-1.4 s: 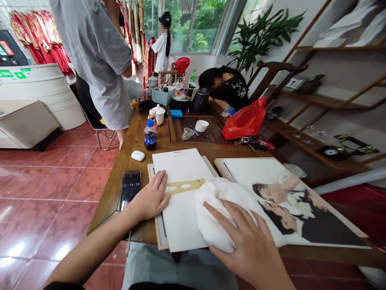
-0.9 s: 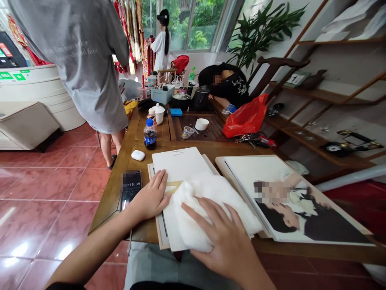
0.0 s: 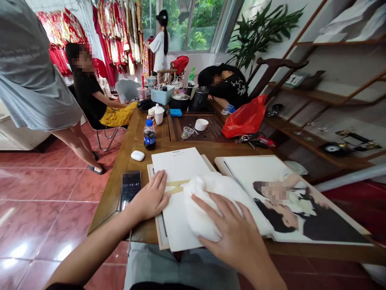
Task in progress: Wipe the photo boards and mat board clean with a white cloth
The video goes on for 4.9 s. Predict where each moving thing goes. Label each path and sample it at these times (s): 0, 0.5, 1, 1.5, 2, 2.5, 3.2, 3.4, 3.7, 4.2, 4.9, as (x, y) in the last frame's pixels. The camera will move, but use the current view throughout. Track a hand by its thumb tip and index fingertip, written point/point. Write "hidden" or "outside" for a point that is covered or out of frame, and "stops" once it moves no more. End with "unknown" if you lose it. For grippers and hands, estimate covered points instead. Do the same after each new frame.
white cloth: (222, 205) (210, 198) (208, 185) (195, 188) (209, 185) (197, 189) (216, 210) (197, 215) (220, 210) (215, 210) (231, 209)
right hand: (203, 226)/(193, 197) (193, 223)/(181, 194) (200, 200)/(192, 177) (183, 213)/(171, 186) (202, 201)/(193, 178) (184, 216)/(172, 188) (201, 238)/(187, 207) (185, 252)/(171, 214) (205, 240)/(193, 208) (197, 241)/(185, 208) (212, 229)/(204, 201)

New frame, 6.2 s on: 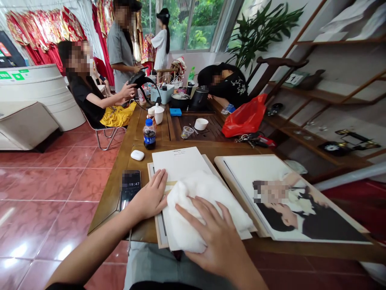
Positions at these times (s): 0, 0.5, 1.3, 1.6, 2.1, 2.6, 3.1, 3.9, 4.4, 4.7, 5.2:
white cloth: (206, 209) (227, 207) (229, 209) (225, 209) (219, 206) (212, 186) (197, 185) (194, 181) (195, 171) (192, 168) (179, 164)
right hand: (189, 239)/(177, 206) (209, 227)/(202, 199) (207, 233)/(198, 203) (204, 232)/(195, 203) (199, 228)/(191, 199) (195, 198)/(190, 177) (187, 207)/(175, 182) (185, 205)/(172, 182) (186, 186)/(177, 169) (181, 185)/(173, 168) (163, 172)/(159, 160)

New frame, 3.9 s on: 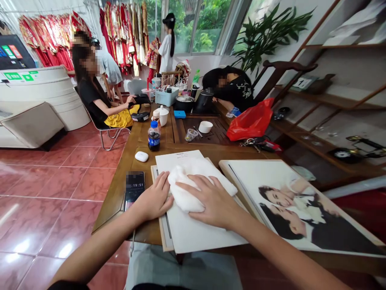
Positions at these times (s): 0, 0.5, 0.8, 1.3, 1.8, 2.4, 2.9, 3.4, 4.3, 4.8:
white cloth: (199, 184) (201, 174) (197, 170) (184, 166) (201, 165) (198, 170) (202, 172) (210, 178) (215, 190) (211, 193)
right hand: (189, 208)/(176, 184) (190, 189)/(182, 171) (186, 187)/(178, 170) (167, 174)/(164, 161) (184, 167)/(181, 156) (182, 181)/(176, 166) (188, 182)/(183, 168) (198, 186)/(191, 170) (204, 203)/(195, 180) (199, 219)/(186, 193)

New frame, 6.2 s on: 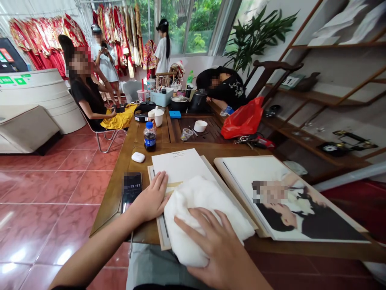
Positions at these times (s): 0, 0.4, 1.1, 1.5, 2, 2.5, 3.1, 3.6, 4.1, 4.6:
white cloth: (205, 217) (204, 231) (209, 225) (213, 217) (221, 209) (235, 223) (242, 223) (237, 205) (288, 194) (337, 184)
right hand: (185, 258)/(173, 220) (189, 287)/(173, 238) (190, 266)/(177, 226) (192, 250)/(181, 216) (199, 224)/(189, 199) (217, 243)/(205, 214) (224, 243)/(213, 214) (218, 214)/(211, 192) unknown

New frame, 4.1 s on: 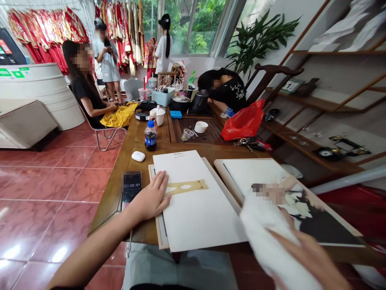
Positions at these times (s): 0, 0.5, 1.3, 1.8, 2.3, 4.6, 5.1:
white cloth: (281, 198) (331, 189) (296, 193) stops
dark bridal photo board with white back and gold stand: (193, 196) (193, 196) (193, 194) (197, 196) (218, 205) (209, 196) (202, 199)
left hand: (171, 196)/(169, 177) (173, 196)/(172, 178) (216, 241)/(220, 223) (214, 247)/(224, 229) (226, 266)/(241, 248) unknown

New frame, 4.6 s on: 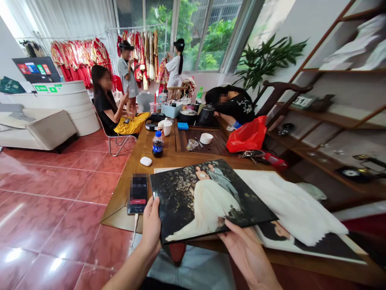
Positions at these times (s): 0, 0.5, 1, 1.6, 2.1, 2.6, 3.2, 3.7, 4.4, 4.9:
dark bridal photo board with white back and gold stand: (206, 197) (199, 198) (199, 195) (194, 196) (188, 199) (187, 198) (192, 198) (190, 198) (185, 189) (185, 189)
right hand: (227, 217)/(227, 204) (223, 198)/(220, 190) unknown

